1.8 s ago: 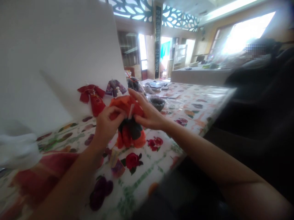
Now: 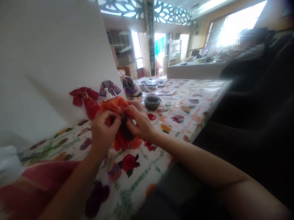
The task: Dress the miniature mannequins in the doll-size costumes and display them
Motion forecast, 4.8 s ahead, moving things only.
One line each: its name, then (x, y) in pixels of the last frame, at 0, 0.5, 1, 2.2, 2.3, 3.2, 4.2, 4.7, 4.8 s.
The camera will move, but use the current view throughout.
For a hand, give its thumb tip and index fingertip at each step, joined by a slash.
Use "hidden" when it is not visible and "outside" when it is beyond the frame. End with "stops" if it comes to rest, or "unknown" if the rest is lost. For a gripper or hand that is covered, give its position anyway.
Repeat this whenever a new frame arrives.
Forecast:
right hand: (129, 118)/(123, 114) (130, 118)/(125, 113) (131, 113)/(128, 113) (132, 113)/(131, 116) (132, 113)/(131, 116) (131, 111)/(132, 114) (132, 115)/(130, 116) (129, 117)/(126, 120) (129, 119)/(124, 120)

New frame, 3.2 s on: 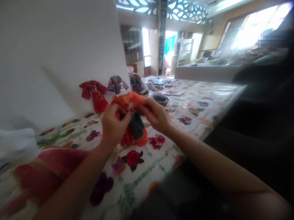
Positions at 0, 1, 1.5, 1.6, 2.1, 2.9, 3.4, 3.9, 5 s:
right hand: (141, 107)/(142, 110) (142, 111)/(140, 112) (139, 113)/(135, 115) (139, 114)/(134, 115) (140, 119)/(131, 114) (138, 126)/(130, 113) (145, 114)/(137, 113) (139, 108)/(138, 103) (137, 117)/(136, 118)

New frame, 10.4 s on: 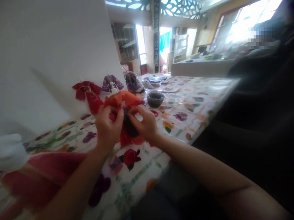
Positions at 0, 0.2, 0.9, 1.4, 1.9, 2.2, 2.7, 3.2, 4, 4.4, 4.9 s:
right hand: (130, 114)/(130, 117) (129, 114)/(129, 116) (128, 116)/(129, 118) (127, 116)/(129, 118) (128, 117)/(130, 119) (129, 118)/(130, 120) (129, 116)/(131, 118) (130, 119)/(131, 120) (129, 117)/(131, 119) (130, 121)/(131, 123) (128, 119)/(132, 123)

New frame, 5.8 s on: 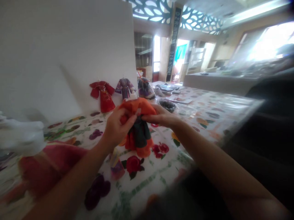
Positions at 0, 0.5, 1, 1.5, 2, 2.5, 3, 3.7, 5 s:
miniature mannequin in orange costume with dark skirt: (137, 125) (139, 123) (139, 121) (140, 120) stops
left hand: (134, 116)/(131, 120) (135, 114)/(132, 118) (135, 112)/(132, 116) (136, 120)/(132, 116) (128, 122)/(134, 116) (123, 125)/(134, 118) (127, 124)/(133, 118) (130, 120)/(133, 117) (132, 123)/(140, 119)

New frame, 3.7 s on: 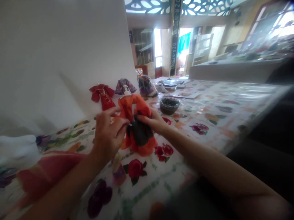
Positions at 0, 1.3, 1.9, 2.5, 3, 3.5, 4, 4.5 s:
left hand: (126, 124)/(129, 121) (129, 126)/(137, 122) (130, 127)/(137, 124) (131, 122)/(134, 121) (132, 119)/(133, 118) (134, 118)/(133, 117) (134, 118)/(134, 116) (135, 116)/(133, 116)

